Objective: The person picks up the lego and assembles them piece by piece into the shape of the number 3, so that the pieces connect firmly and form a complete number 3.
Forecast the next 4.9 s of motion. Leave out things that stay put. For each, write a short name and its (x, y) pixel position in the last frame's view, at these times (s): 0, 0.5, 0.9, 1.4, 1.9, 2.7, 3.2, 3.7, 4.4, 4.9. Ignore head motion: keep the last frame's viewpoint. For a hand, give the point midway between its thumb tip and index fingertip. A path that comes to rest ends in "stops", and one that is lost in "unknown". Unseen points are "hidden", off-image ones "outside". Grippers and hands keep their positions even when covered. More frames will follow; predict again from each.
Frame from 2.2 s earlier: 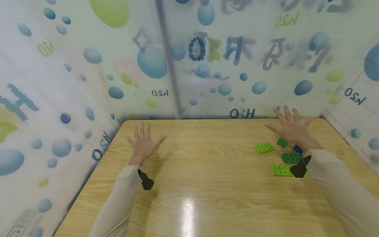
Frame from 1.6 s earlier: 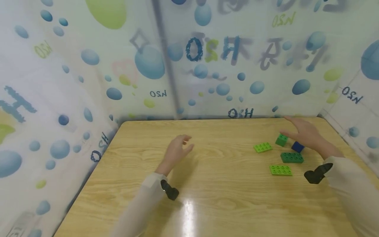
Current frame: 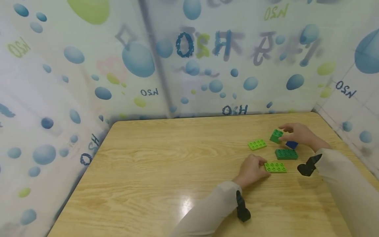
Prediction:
green square lego brick: (277, 136) (277, 136) (277, 135) (281, 145) (282, 161) (284, 164) stops
right hand: (276, 133) (274, 134) (275, 133) (278, 144) (281, 159) (283, 163) (283, 162) (282, 162) (281, 162) (290, 154)

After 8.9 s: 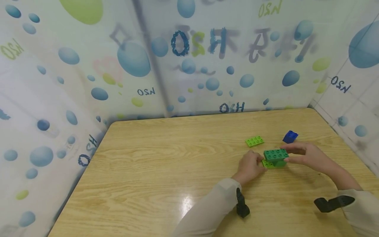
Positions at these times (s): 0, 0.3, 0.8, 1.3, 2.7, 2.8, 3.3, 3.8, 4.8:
right hand: (280, 153) (280, 153) (281, 153) (280, 153) (279, 154) (280, 154) (291, 146) (295, 134) (287, 135)

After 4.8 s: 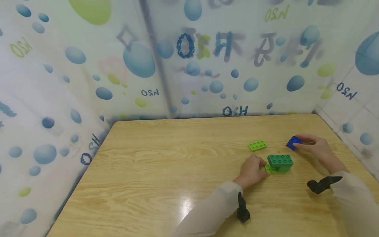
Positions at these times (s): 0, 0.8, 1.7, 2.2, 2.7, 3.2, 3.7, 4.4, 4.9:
blue square lego brick: (294, 143) (293, 143) (290, 145) (293, 145) (291, 151) (290, 154) stops
right hand: (291, 140) (291, 139) (289, 141) (292, 142) (290, 147) (290, 151) (288, 151) (288, 151) (291, 146)

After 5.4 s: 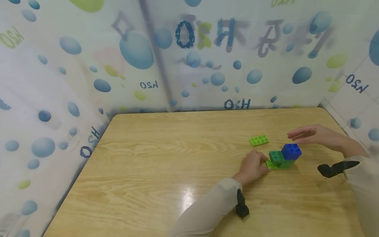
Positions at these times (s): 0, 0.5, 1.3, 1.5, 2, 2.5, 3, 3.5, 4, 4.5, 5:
lime green flat lego plate: (259, 140) (259, 140) (259, 140) (259, 140) (258, 140) (262, 138) (274, 136) (282, 134) (288, 135) (287, 142) (287, 146)
right hand: (290, 138) (272, 136) (260, 138) (259, 140) (259, 140) (264, 138) (276, 135) (285, 134) (292, 135) (292, 142) (292, 145)

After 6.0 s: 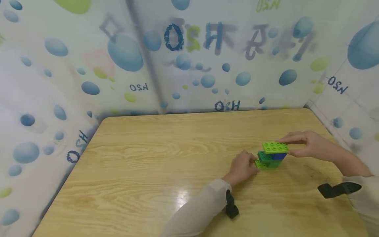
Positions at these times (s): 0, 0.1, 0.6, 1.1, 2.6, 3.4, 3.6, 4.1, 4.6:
green square lego brick: (273, 165) (273, 165) (273, 165) (273, 165) (273, 165) (273, 162) (272, 160) (270, 156) (269, 156)
dark green long lego brick: (268, 158) (268, 158) (268, 158) (268, 158) (269, 158) (268, 155) (267, 153) (266, 147) (263, 148)
blue square lego brick: (278, 156) (278, 156) (278, 156) (278, 156) (279, 156) (277, 150) (274, 147) (270, 139) (264, 139)
lime green flat lego plate: (275, 147) (275, 147) (275, 147) (275, 147) (276, 147) (272, 141) (270, 138) (265, 131) (259, 133)
left hand: (255, 165) (255, 165) (255, 165) (255, 166) (260, 160) (259, 155) (259, 153) (256, 147) (253, 147)
right hand: (279, 147) (279, 147) (279, 147) (279, 146) (281, 159) (278, 153) (276, 151) (273, 145) (269, 145)

